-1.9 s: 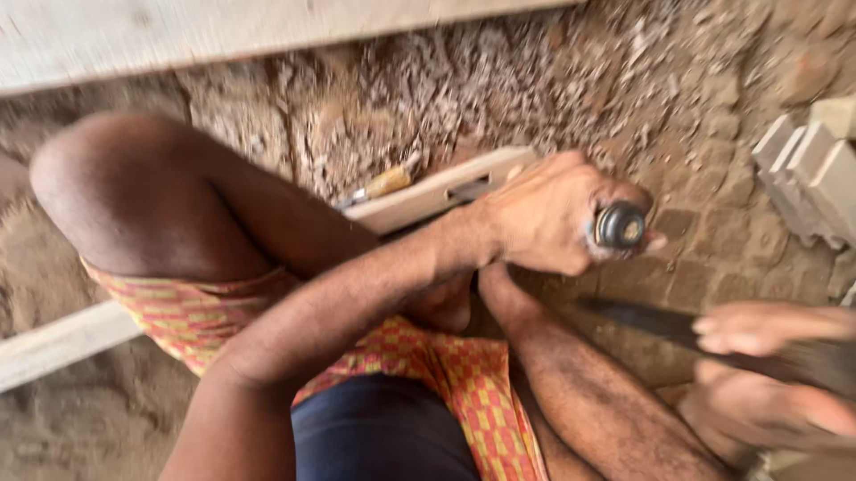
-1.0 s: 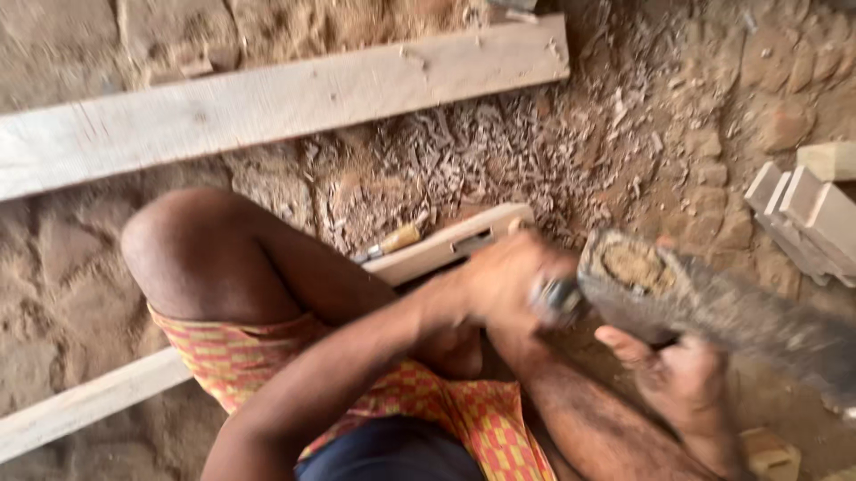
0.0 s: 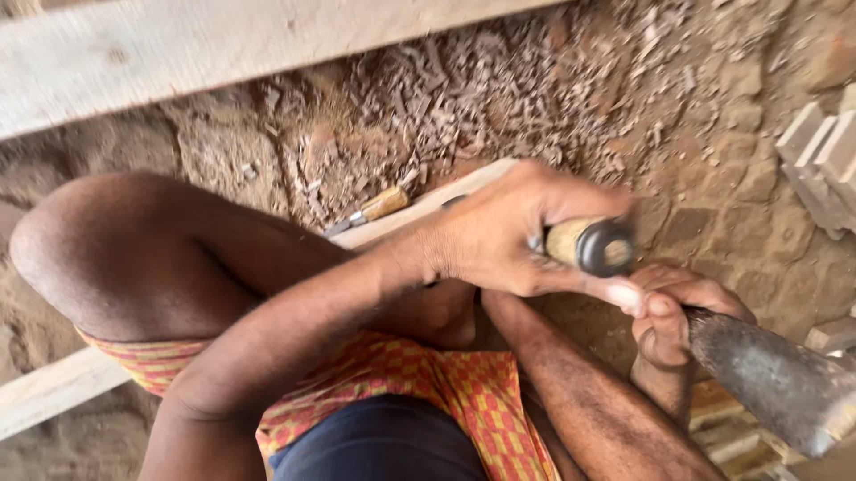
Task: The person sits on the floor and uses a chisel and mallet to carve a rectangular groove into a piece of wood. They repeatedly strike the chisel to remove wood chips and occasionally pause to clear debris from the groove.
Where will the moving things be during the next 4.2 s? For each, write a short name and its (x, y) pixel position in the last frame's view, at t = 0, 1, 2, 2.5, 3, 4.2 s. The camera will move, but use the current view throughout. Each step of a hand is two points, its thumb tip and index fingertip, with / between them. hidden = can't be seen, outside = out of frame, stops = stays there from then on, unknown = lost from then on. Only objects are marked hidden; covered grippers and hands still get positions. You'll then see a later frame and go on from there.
wide chisel with orange blade and metal-capped handle: (575, 243) (575, 267) (568, 239) (570, 210) (577, 288) (626, 253)
iron adze with dark handle, used as mallet: (742, 363) (738, 327) outside (755, 374) (784, 390) (774, 374)
left hand: (608, 305)/(599, 264) (608, 299)/(603, 272) (577, 270)/(583, 250) (603, 249)/(619, 231) (602, 321)/(611, 294) (656, 301)/(679, 250)
right hand: (662, 295)/(665, 296) (649, 283)/(654, 270) (696, 371)/(726, 325) (655, 318)/(691, 297) (728, 333)/(757, 325) (774, 362)/(793, 334)

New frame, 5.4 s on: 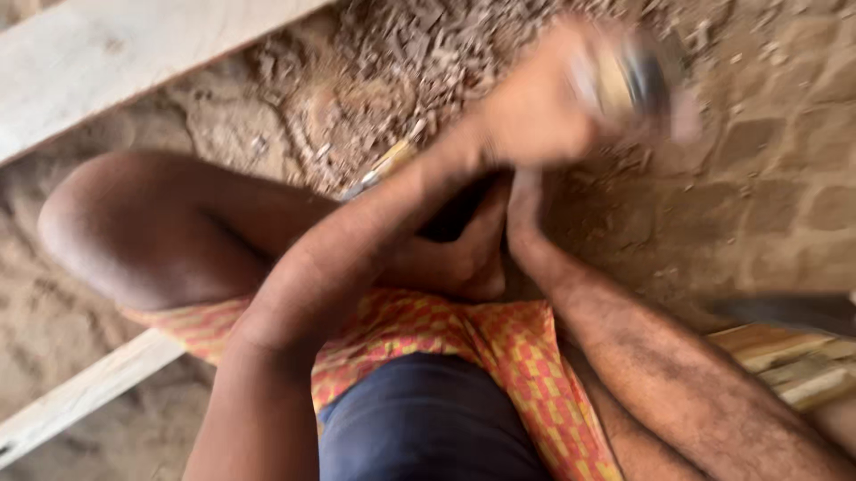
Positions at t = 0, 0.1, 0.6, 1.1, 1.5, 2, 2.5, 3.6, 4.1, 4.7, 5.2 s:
wide chisel with orange blade and metal-capped handle: (615, 80) (618, 71) (653, 155) (649, 176) (598, 139) (585, 136) (561, 224) (606, 128) (592, 135) (647, 125) (658, 124)
iron adze with dark handle, used as mallet: (796, 313) (774, 272) outside (820, 250) (792, 135) (751, 158) outside outside outside outside (814, 296)
left hand: (728, 128)/(703, 98) (759, 107)/(733, 64) (710, 197)/(722, 145) (660, 204)/(697, 160) (607, 180)/(628, 150) (593, 175)/(624, 143) (620, 275)/(644, 250) (628, 158)/(617, 147) (608, 168)/(615, 131) (707, 203)/(683, 168) (711, 179)/(726, 123)
right hand: (768, 326)/(755, 277) outside/(812, 288) outside/(819, 266) (851, 311)/(782, 238) (647, 224)/(676, 172) (637, 248)/(670, 194) (840, 310)/(812, 274) (713, 240)/(789, 122) (799, 218)/(729, 218) (840, 281)/outside outside

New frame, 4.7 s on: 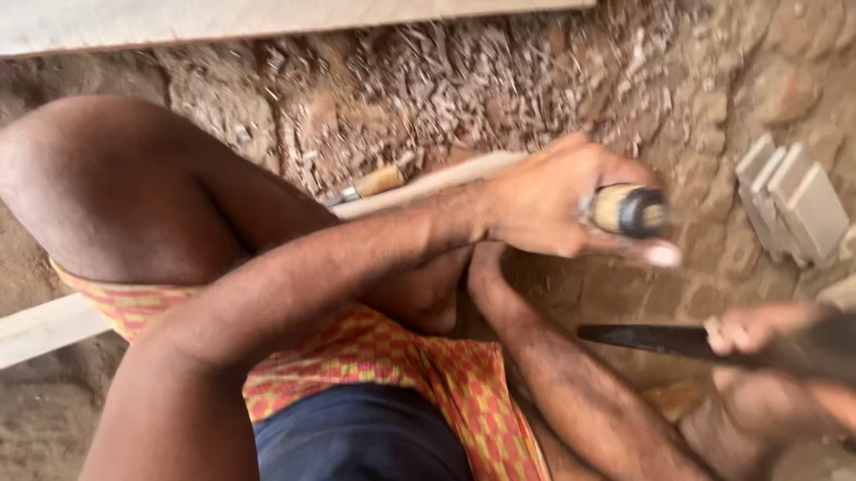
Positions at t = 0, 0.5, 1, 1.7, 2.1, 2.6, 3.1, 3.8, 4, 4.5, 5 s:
wide chisel with orange blade and metal-capped handle: (613, 208) (610, 190) (620, 203) (596, 212) (571, 231) (517, 255) (590, 223) (631, 207) (609, 222) (608, 235) (651, 268)
iron adze with dark handle, used as mallet: (782, 350) (694, 374) (697, 364) (722, 265) (739, 262) (778, 336) (722, 256) (761, 292) (691, 254) (665, 253) (731, 305)
left hand: (650, 279)/(633, 248) (661, 259)/(671, 220) (651, 271)/(667, 235) (604, 258)/(641, 231) (596, 278)/(621, 259) (582, 333)/(602, 313) (589, 264)/(621, 246) (575, 218)/(602, 200) (557, 231)/(580, 207) (533, 241)/(545, 214) (531, 204)/(504, 211)
right hand: (728, 357)/(745, 350) (761, 431)/(772, 417) (692, 382)/(724, 363) (690, 373)/(700, 339) (706, 305)/(698, 278) (799, 395)/(732, 338) (692, 326)/(674, 307) (729, 310)/(719, 258) (620, 298)/(656, 224) (561, 266)/(600, 224) (630, 289)/(701, 216)

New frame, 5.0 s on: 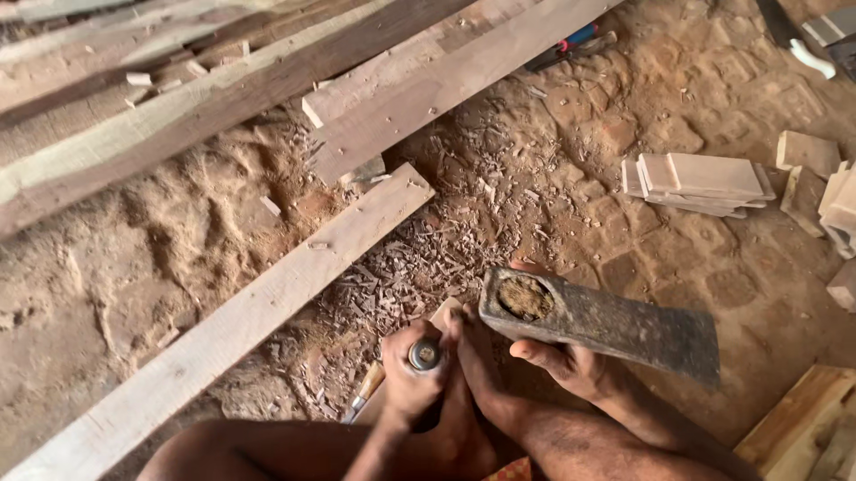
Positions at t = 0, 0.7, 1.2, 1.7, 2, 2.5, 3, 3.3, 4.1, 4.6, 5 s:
wide chisel with orange blade and metal-capped handle: (424, 355) (430, 419) (302, 305) (352, 340) (325, 390) stops
narrow chisel with yellow wooden handle: (366, 387) (366, 387) (366, 387) (366, 387) (382, 361) (411, 311) (375, 300) (401, 310) (446, 331) (471, 301) (474, 305)
iron adze with dark handle, used as mallet: (588, 318) (619, 323) (660, 337) (613, 327) (606, 316) (636, 317) (630, 338) (651, 347) (602, 325) (523, 279) (600, 281)
left hand: (458, 334)/(445, 351) (478, 449)/(467, 424) (379, 309)/(371, 285) (374, 343)/(363, 346) (371, 375)/(373, 370) (420, 331)/(408, 314) (417, 294)/(414, 297) (454, 311)/(438, 318) (492, 332)/(472, 304) (512, 304)/(504, 275) (509, 310)/(504, 287)
right hand: (519, 353)/(525, 279) (588, 334)/(553, 276) (725, 379)/(642, 346) (648, 368)/(591, 310) (629, 359)/(588, 285) (673, 355)/(617, 285) (650, 380)/(624, 302) (600, 345)/(630, 330) (581, 305)/(581, 295) (526, 302)/(530, 277) (545, 296)/(554, 283)

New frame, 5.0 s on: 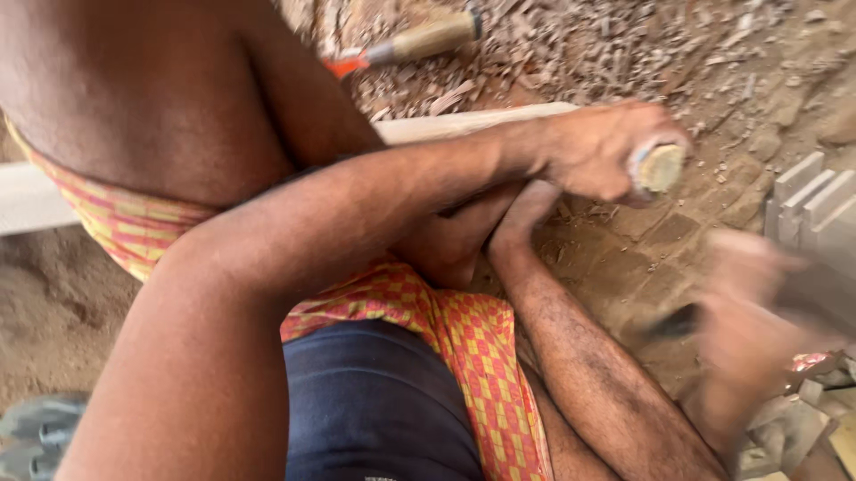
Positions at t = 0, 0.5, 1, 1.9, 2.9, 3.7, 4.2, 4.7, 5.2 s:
narrow chisel with yellow wooden handle: (655, 167) (699, 133) (627, 185) hidden (714, 125) (676, 165) (671, 172) (699, 194) (594, 8)
iron adze with dark handle, used as mallet: (796, 294) (752, 314) (699, 308) (733, 352) (719, 361) (738, 365) (762, 315) (730, 346) (811, 337)
left hand: (640, 196)/(669, 171) (679, 167)/(681, 144) (600, 209)/(628, 178) (632, 158)/(627, 141) (735, 203)/(686, 165) (693, 230)/(650, 194) (688, 231)/(676, 195) (709, 243)/(753, 182) outside
right hand: (709, 234)/(733, 233) (694, 259)/(730, 276) (519, 168)/(533, 159) (711, 286)/(749, 306) (696, 311)/(736, 330) (730, 330)/(746, 346) (740, 288)/(779, 276) (795, 337)/(784, 345) (796, 293)/(833, 300)

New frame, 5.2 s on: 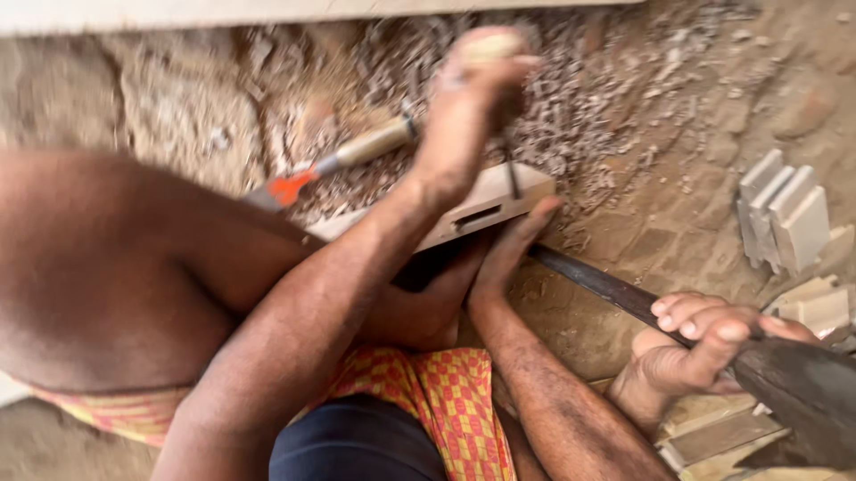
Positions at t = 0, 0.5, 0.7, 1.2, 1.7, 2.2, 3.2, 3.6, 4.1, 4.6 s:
narrow chisel with yellow wooden handle: (500, 107) (448, 110) (468, 124) (565, 192) (592, 260) (622, 271) (530, 270) (553, 231) (572, 198) (576, 205)
iron adze with dark handle, used as mallet: (756, 363) (729, 369) (713, 375) (740, 391) (744, 390) (794, 358) (707, 377) (669, 371) (652, 378) (677, 405)
left hand: (529, 76)/(525, 49) (430, 59)/(427, 46) (480, 82)/(474, 59) (618, 225)/(586, 211) (654, 294)/(653, 258) (649, 315)/(679, 262) (566, 275)/(595, 238) (579, 214)/(569, 191) (576, 220)/(570, 199) (622, 256)/(583, 197)
right hand: (735, 324)/(772, 324) (706, 325)/(736, 328) (680, 330)/(715, 334) (716, 354)/(743, 353) (731, 373)/(759, 358) (732, 339)/(731, 351) (644, 307)/(686, 314) (622, 308)/(657, 312) (594, 329)/(621, 338) (648, 368)/(685, 367)

